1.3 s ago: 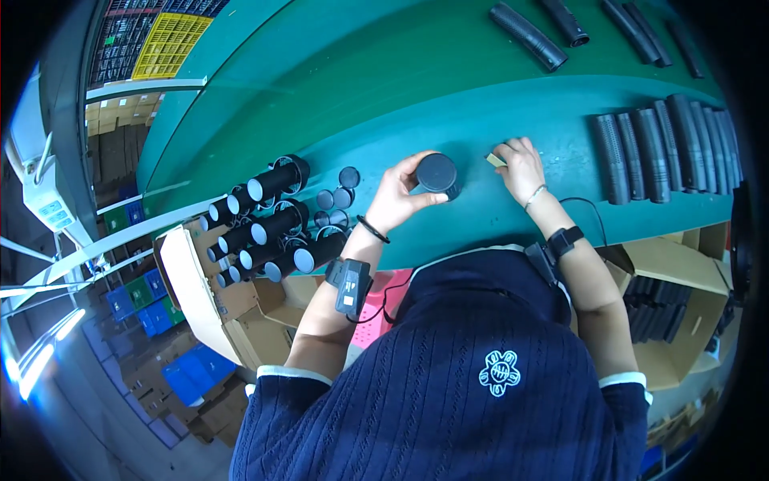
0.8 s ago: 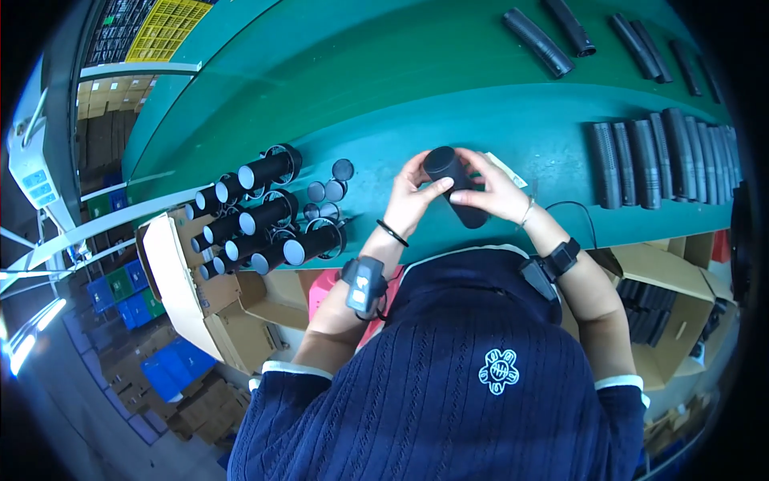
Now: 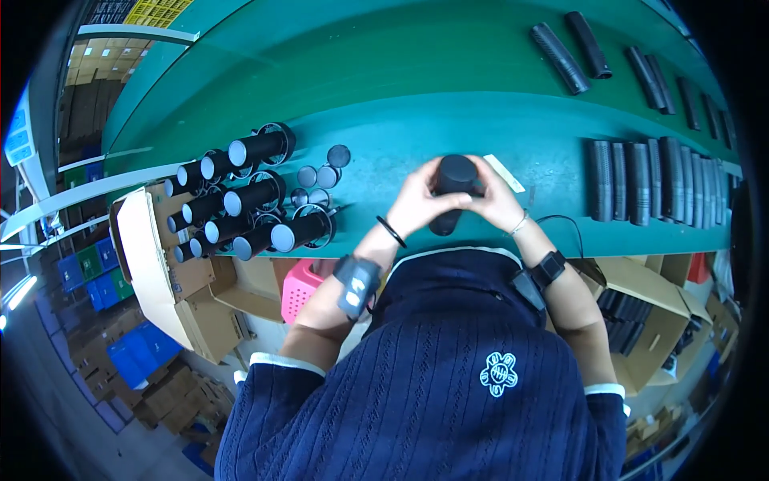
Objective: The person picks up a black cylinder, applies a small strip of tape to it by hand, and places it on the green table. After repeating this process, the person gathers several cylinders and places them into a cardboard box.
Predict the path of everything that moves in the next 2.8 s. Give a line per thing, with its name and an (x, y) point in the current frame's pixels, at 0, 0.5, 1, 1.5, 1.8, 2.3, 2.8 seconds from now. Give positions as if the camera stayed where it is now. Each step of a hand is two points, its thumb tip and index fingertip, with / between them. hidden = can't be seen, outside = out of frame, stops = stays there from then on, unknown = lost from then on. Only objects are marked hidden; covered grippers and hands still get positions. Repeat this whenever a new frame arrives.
black cylinder: (452, 194) (450, 193) (420, 172) (399, 184) (399, 184) (398, 185) hidden
flat cream-colored strip: (505, 173) (505, 173) (492, 167) (449, 173) (448, 176) stops
left hand: (463, 197)/(454, 160) (466, 197)/(455, 170) (433, 189)/(421, 160) (427, 193)/(419, 171) stops
right hand: (453, 205)/(455, 163) (447, 200)/(457, 166) (492, 170)/(499, 164) (449, 175)/(450, 184) (447, 179)/(449, 190) stops

